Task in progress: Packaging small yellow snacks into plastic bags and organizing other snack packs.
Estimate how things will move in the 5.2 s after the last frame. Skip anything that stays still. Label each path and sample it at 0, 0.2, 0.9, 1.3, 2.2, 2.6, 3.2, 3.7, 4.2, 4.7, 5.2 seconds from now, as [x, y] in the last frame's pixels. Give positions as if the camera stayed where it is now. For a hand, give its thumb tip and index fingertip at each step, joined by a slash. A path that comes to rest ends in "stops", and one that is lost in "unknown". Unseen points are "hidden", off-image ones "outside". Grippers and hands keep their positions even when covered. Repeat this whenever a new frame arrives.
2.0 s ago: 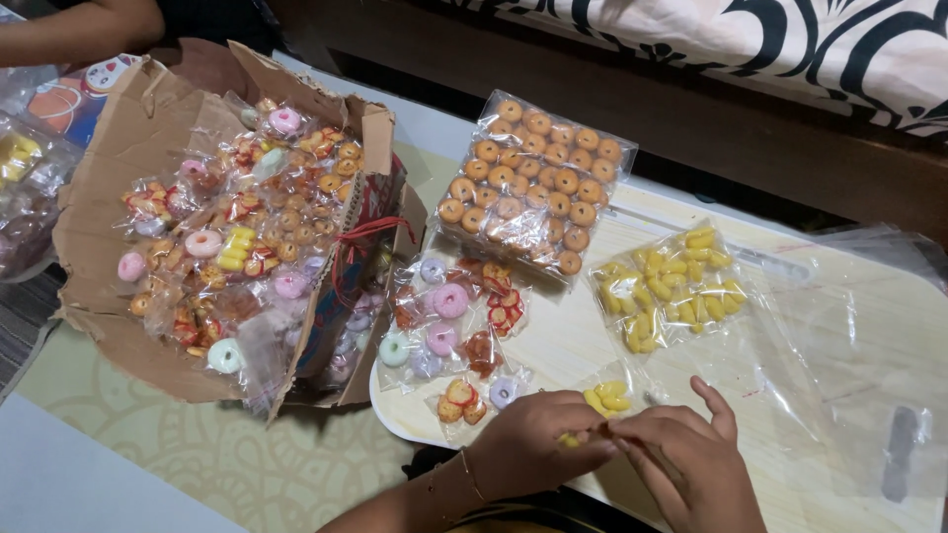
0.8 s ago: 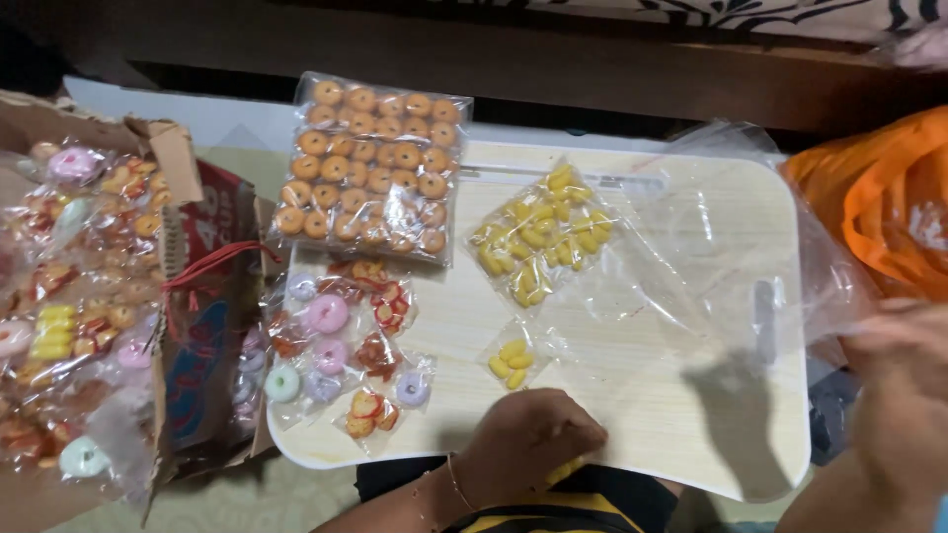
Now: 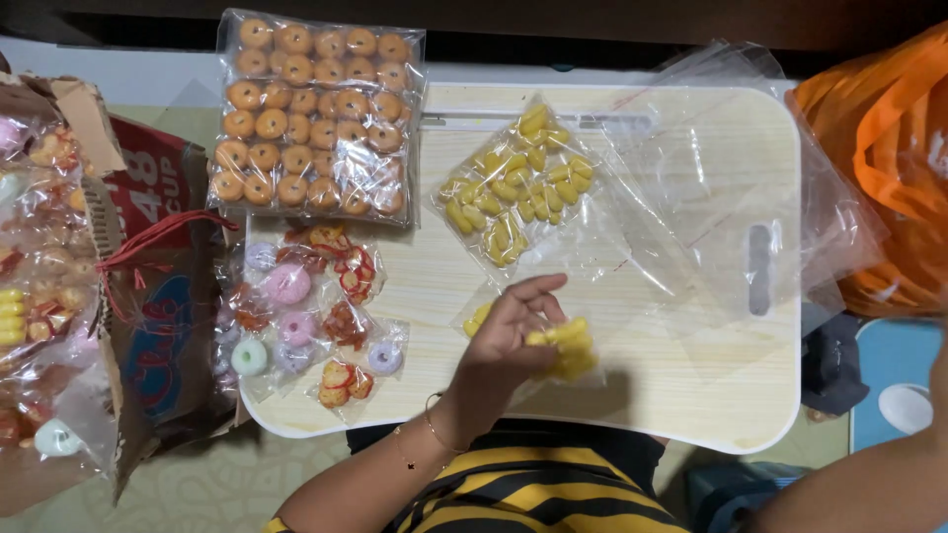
small packet of yellow snacks: [566, 349] [571, 317] [812, 316] [712, 317] [714, 322] [667, 359] [583, 255] [563, 247] [568, 225] [583, 244] [569, 227]
left hand: [560, 352]/[563, 287] [560, 335]/[543, 268] [507, 358]/[516, 339] [563, 367]/[542, 361] [573, 360]/[587, 355] [587, 363]/[628, 339] [596, 357]/[637, 344] [594, 355]/[636, 341] [599, 352]/[648, 336] [604, 347]/[646, 337] [574, 278]/[569, 236]
right hand: [840, 310]/[846, 303] [877, 301]/[896, 291] [768, 320]/[804, 320] [723, 349]/[726, 324] [714, 347]/[721, 320] [679, 387]/[674, 355] [596, 318]/[582, 271] [568, 284]/[562, 253] [579, 257]/[572, 217] [589, 275]/[588, 229] [563, 251]/[569, 201]

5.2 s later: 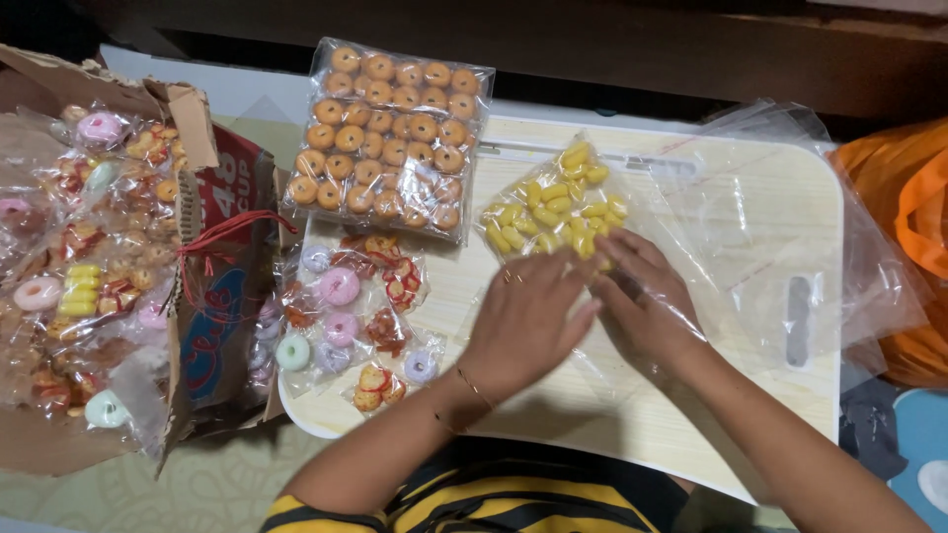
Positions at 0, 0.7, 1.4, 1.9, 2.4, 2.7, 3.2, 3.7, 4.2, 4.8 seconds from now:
left hand: [605, 306]/[603, 265] [597, 229]/[612, 184] [600, 230]/[618, 191] stops
right hand: [594, 280]/[603, 233] [608, 262]/[608, 239] [601, 269]/[602, 230] [595, 270]/[603, 227] [592, 271]/[597, 235] [588, 273]/[595, 235] stops

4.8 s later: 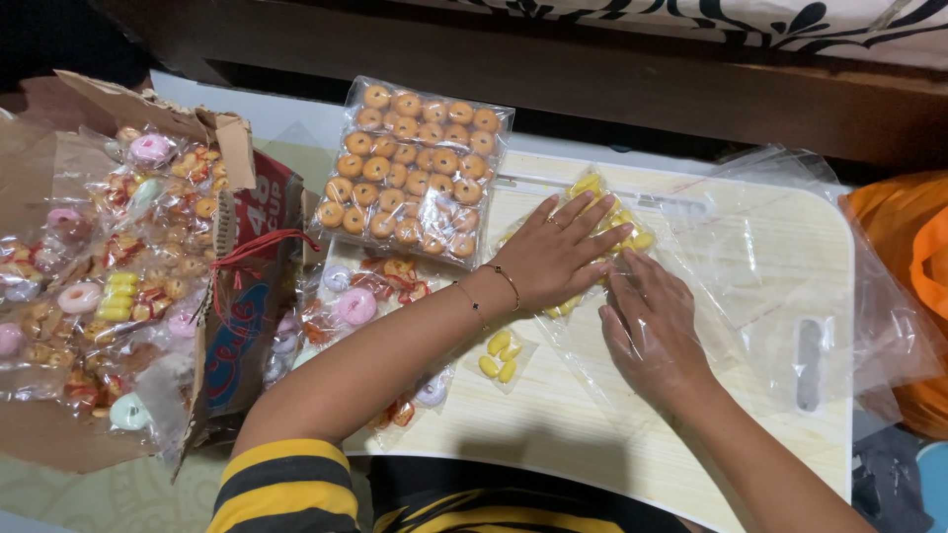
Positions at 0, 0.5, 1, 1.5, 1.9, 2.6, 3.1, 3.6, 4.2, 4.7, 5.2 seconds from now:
left hand: [610, 268]/[627, 230] [610, 269]/[627, 231] [610, 268]/[627, 230] [609, 270]/[627, 231] [609, 269]/[629, 230] [610, 269]/[628, 230] [609, 269]/[628, 230] [609, 268]/[629, 230] [608, 269]/[628, 230] [606, 269]/[627, 231] [636, 204]/[669, 142]

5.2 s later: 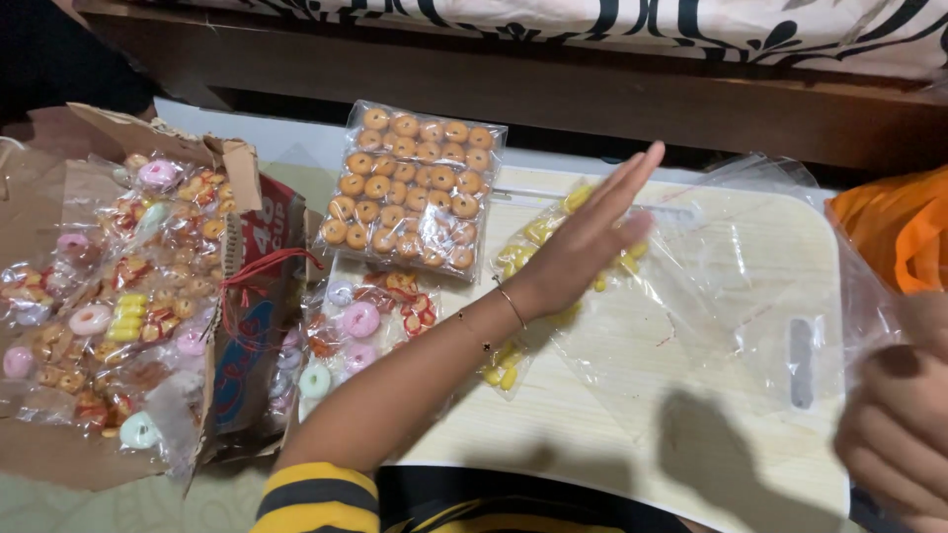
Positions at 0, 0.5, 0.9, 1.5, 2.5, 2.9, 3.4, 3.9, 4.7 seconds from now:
left hand: [626, 214]/[656, 155] [522, 187]/[607, 159] [566, 288]/[612, 268] [609, 357]/[666, 362] [673, 425]/[643, 396] [653, 413]/[640, 392] [649, 402]/[642, 389] [644, 400]/[658, 387] [606, 253]/[614, 216]

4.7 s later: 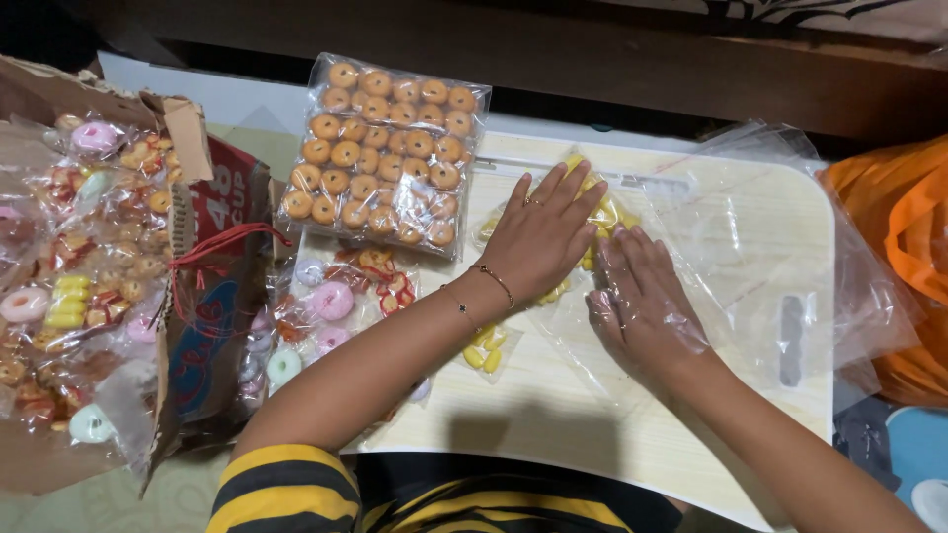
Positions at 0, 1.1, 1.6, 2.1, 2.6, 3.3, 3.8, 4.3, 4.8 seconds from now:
left hand: [592, 228]/[601, 188] [592, 234]/[613, 205] [576, 249]/[601, 208] [580, 252]/[610, 217] [580, 253]/[611, 216] [582, 239]/[614, 198] [572, 254]/[589, 211] [572, 253]/[600, 218] [571, 256]/[601, 224]
right hand: [591, 296]/[607, 241] [600, 307]/[601, 264] [596, 308]/[600, 269] [576, 293]/[600, 238] [591, 293]/[607, 244] [601, 307]/[598, 282] [585, 314]/[568, 280] [590, 307]/[590, 260] [591, 288]/[609, 234]

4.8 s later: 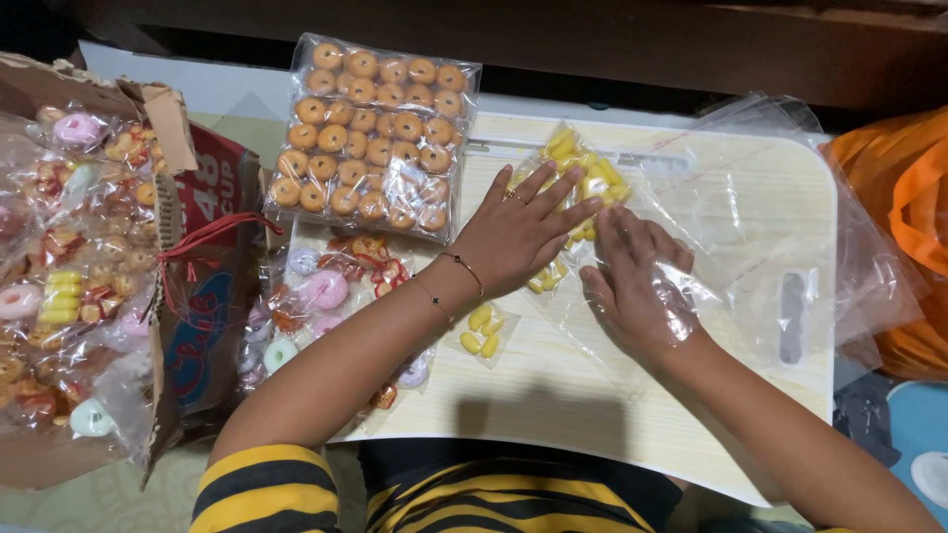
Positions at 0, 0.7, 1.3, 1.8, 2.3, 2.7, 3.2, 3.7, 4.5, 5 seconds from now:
small packet of yellow snacks: [481, 332] [481, 332] [481, 332] [481, 332] [481, 332] [481, 332] [481, 332] [481, 332] [491, 325] [566, 300]
left hand: [565, 237]/[595, 204] [548, 385]/[554, 397] unknown
right hand: [586, 270]/[603, 214] [731, 401]/[706, 362] [687, 434]/[653, 385] [559, 470]/[541, 444] [523, 427]/[506, 418] [532, 422]/[520, 419] [524, 423]/[507, 419] [523, 422]/[505, 418] [527, 422]/[508, 416] [638, 305]/[634, 264]

